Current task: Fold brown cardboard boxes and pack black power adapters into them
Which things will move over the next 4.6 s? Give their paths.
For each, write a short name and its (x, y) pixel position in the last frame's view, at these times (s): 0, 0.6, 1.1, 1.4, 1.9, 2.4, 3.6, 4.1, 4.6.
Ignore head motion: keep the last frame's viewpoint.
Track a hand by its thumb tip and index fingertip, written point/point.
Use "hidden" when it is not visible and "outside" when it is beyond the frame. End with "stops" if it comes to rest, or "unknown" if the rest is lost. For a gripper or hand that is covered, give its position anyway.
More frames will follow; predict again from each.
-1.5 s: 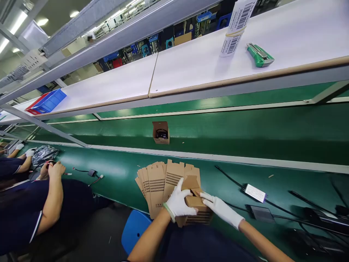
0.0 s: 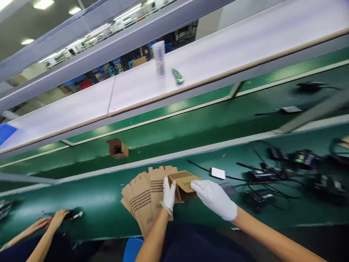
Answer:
brown cardboard box: (184, 186) (199, 177) (202, 174) (199, 163) (190, 167) stops
black power adapter with cable: (262, 175) (262, 175) (262, 175) (263, 177) (255, 178) (255, 173) (224, 190) (211, 191) (208, 187)
left hand: (176, 181)/(167, 175) (193, 172)/(178, 168) (202, 181)/(200, 166) (197, 166)/(197, 164) (196, 180)/(196, 176) (210, 181)/(210, 177) (245, 227)/(226, 178) (230, 216)/(217, 187) (235, 211)/(221, 184)
right hand: (200, 185)/(191, 185) (274, 200)/(274, 198) (273, 186)/(264, 180) (264, 166)/(267, 167) (252, 172)/(254, 171) (263, 166)/(255, 162) (267, 169)/(256, 178) (262, 179)/(271, 189) (219, 184)/(204, 180)

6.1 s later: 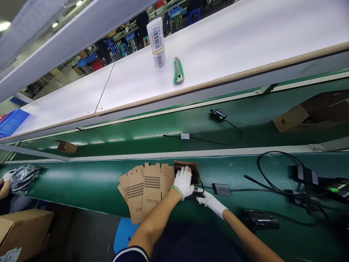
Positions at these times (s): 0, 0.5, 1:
left hand: (195, 187)/(190, 170) (189, 181)/(189, 172) unknown
right hand: (197, 199)/(191, 195) (207, 177)/(205, 174) (182, 171)/(181, 170)

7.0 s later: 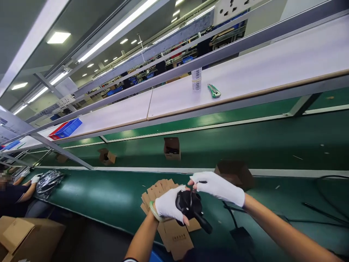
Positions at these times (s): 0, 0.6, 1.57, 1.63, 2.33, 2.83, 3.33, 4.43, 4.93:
brown cardboard box: (234, 175) (233, 175) (222, 182) (223, 182) (223, 178) stops
black power adapter with cable: (189, 204) (240, 186) (223, 183) (221, 184) (229, 184) (230, 180) hidden (180, 140) (180, 140)
brown cardboard box: hidden hidden hidden hidden hidden hidden hidden (196, 196) (208, 210)
left hand: (193, 234)/(196, 195) (219, 179)/(209, 172) (214, 185)/(207, 178) (211, 186)/(204, 178) (231, 193)/(219, 178) (227, 196)/(224, 187) (224, 211)/(222, 198) (186, 184)/(183, 187) (193, 192)/(182, 183)
right hand: (192, 188)/(188, 190) (241, 185)/(236, 171) (233, 183)/(229, 180) (246, 186)/(241, 182) (277, 212)/(269, 207) (240, 185)/(237, 181) unknown

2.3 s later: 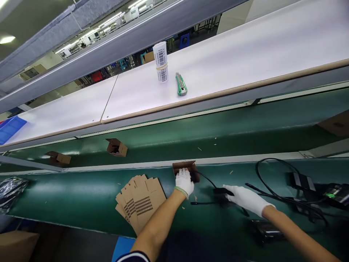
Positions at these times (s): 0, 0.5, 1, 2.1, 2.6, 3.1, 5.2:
black power adapter with cable: (192, 175) (192, 176) hidden (139, 148) stops
brown cardboard box: hidden hidden hidden (163, 192) (171, 206) (167, 219) (175, 184)
left hand: (193, 183)/(186, 169) (191, 185)/(189, 176) (186, 200)/(186, 188) (153, 184)/(153, 184) (158, 193)/(152, 181) (169, 224)/(151, 192) (167, 173)/(174, 179)
right hand: (225, 195)/(220, 190) (200, 176)/(199, 172) unknown

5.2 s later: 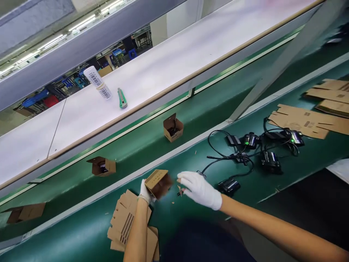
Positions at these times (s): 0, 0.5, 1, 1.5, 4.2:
brown cardboard box: (159, 185) (149, 177) stops
black power adapter with cable: (229, 187) (219, 187) (167, 207) (166, 245) (153, 186)
left hand: (149, 178)/(157, 181) (148, 184)/(152, 189) (161, 210)/(168, 186) outside/(171, 220) (167, 189)/(162, 183)
right hand: (188, 187)/(180, 181) (232, 192)/(222, 183) unknown

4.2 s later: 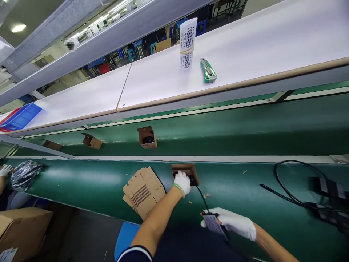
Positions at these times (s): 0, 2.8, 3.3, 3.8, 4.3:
black power adapter with cable: (189, 177) (165, 139) stops
brown cardboard box: hidden (162, 197) (190, 189) (200, 213) (199, 214)
left hand: (191, 187)/(187, 178) (155, 176)/(151, 177) (190, 220)/(178, 180) (192, 197)/(179, 182) (200, 221)/(194, 198)
right hand: (216, 217)/(202, 217) (173, 184)/(177, 188) (198, 175)/(195, 159) (205, 195)/(201, 186) (204, 205)/(197, 201)

